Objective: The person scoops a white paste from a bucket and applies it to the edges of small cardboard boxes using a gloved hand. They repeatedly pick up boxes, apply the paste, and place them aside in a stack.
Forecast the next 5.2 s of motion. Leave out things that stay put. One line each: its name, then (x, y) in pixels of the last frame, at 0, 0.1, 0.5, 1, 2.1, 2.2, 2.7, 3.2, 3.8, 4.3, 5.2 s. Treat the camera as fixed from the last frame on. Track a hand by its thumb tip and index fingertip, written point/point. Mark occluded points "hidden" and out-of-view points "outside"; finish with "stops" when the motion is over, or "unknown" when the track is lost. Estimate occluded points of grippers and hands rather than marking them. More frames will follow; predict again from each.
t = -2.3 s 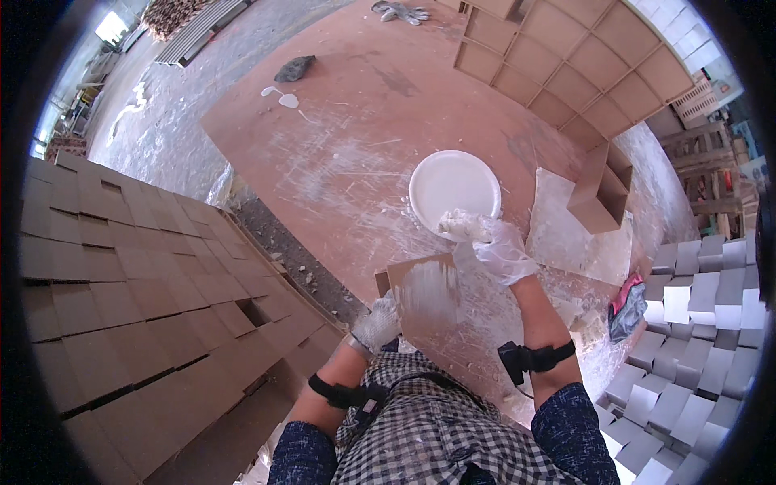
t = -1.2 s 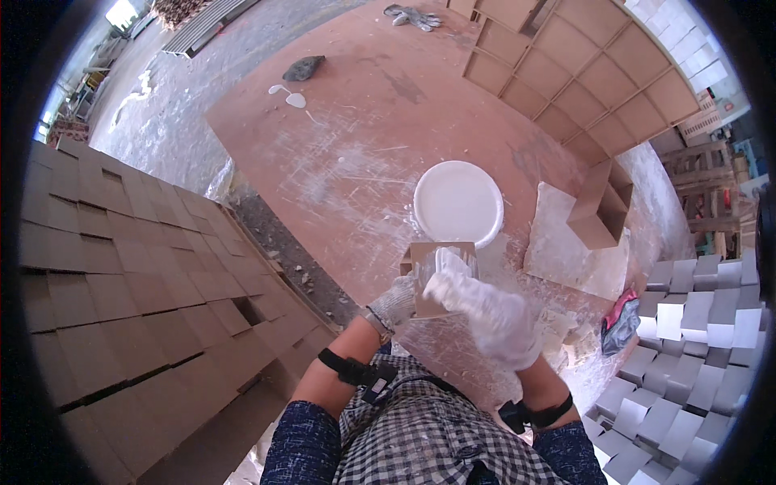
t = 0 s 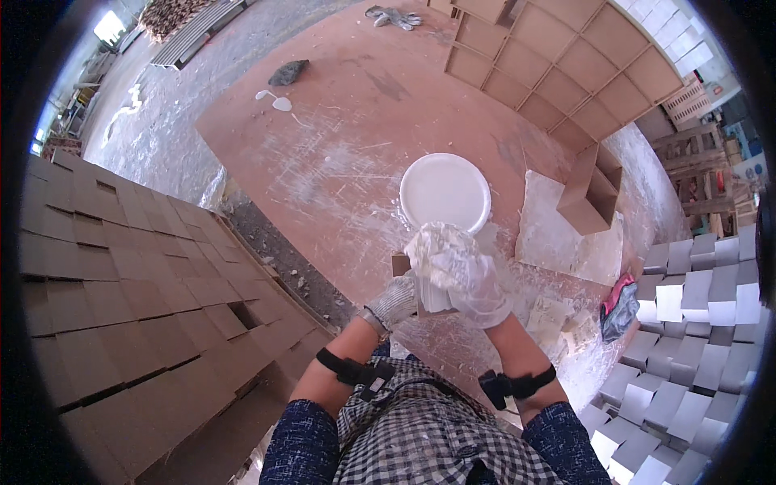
small open cardboard box: (424, 285) (415, 282) (421, 282) (430, 267) (426, 270) (430, 273) (427, 296) (424, 285) (423, 276) (424, 273) (440, 289)
paste-soaked white rag wad: (439, 252) (434, 273) (440, 253) (477, 286) (463, 295) (469, 327) (474, 287) (478, 288) (474, 297) (470, 296) (473, 346)
left hand: (429, 303)/(435, 283) (427, 300)/(431, 283) (426, 289)/(428, 276) (426, 290)/(426, 272) (428, 303)/(428, 281) (425, 303)/(426, 282) (437, 299)/(444, 281) (435, 277)/(439, 271) (446, 294)/(450, 279) (449, 291)/(454, 275) (440, 305)/(446, 286)
right hand: (436, 293)/(422, 274) (435, 305)/(423, 284) (437, 290)/(425, 260) (482, 313)/(467, 294) (461, 315)/(454, 291) (468, 344)/(463, 322) (467, 307)/(465, 285) (468, 310)/(469, 287) (455, 327)/(462, 298) (457, 323)/(457, 294) (468, 357)/(471, 337)

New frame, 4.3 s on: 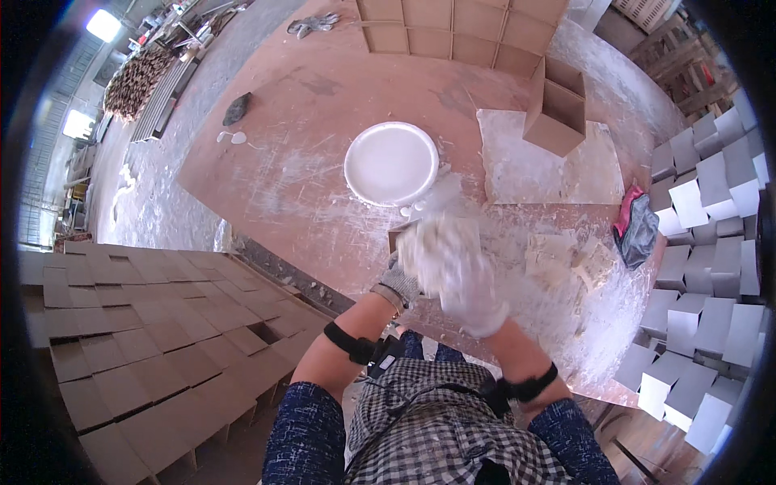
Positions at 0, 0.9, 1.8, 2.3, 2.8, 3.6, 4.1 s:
small open cardboard box: (406, 245) (436, 257) (447, 251) (451, 254) (458, 259) (455, 272) (447, 269)
paste-soaked white rag wad: (436, 251) (463, 305) (474, 292) (465, 301) (478, 327) (508, 316) (480, 311)
left hand: (436, 255)/(440, 239) (440, 273)/(441, 253) (443, 256)/(448, 247) (454, 263)/(461, 255) (465, 279)/(459, 255) (463, 279)/(471, 260) (449, 286)/(453, 280)
right hand: (434, 284)/(418, 252) (462, 319)/(454, 295) (468, 306)/(457, 281) (464, 313)/(450, 290) (479, 349)/(478, 319) (486, 342)/(489, 320) (470, 323)/(464, 298)

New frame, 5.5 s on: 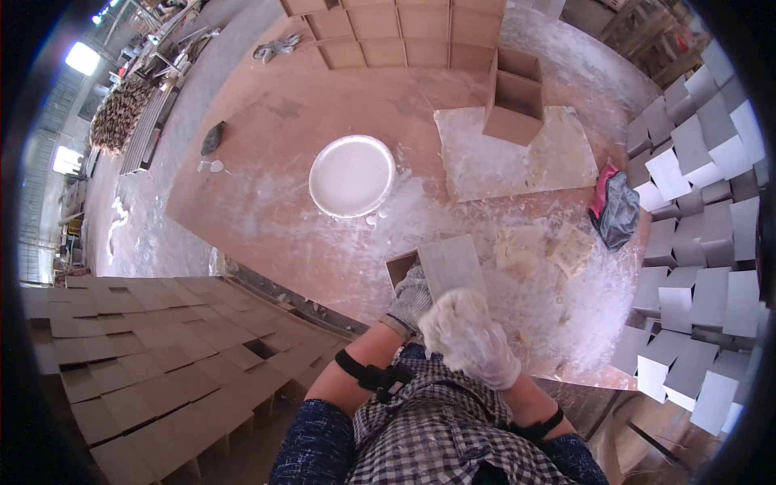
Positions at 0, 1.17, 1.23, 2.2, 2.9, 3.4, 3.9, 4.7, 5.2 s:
small open cardboard box: (441, 269) (421, 262) (413, 265) (381, 284) (381, 291) (406, 304) (429, 302) (430, 308) (435, 310)
paste-soaked white rag wad: (455, 321) (537, 287) (533, 282) (472, 210) (483, 170) stops
beige sponge block: (572, 249) (572, 249) (572, 249) (572, 249) (572, 249) (572, 249) (576, 264) (471, 323) (463, 335)
left hand: (449, 294)/(448, 271) (423, 262)/(426, 247) (415, 264)/(417, 248) (382, 279)/(387, 269) (374, 293)/(381, 284) (406, 323)/(412, 310) (424, 318)/(428, 306) (446, 318)/(447, 301) (452, 324)/(455, 305)
right hand: (453, 341)/(445, 318) (543, 310)/(550, 278) (539, 299)/(544, 263) (479, 197)/(478, 185) (521, 161)/(535, 145) (556, 261)/(576, 220) (585, 270)/(588, 247) (481, 316)/(504, 270) (463, 363)/(463, 323)

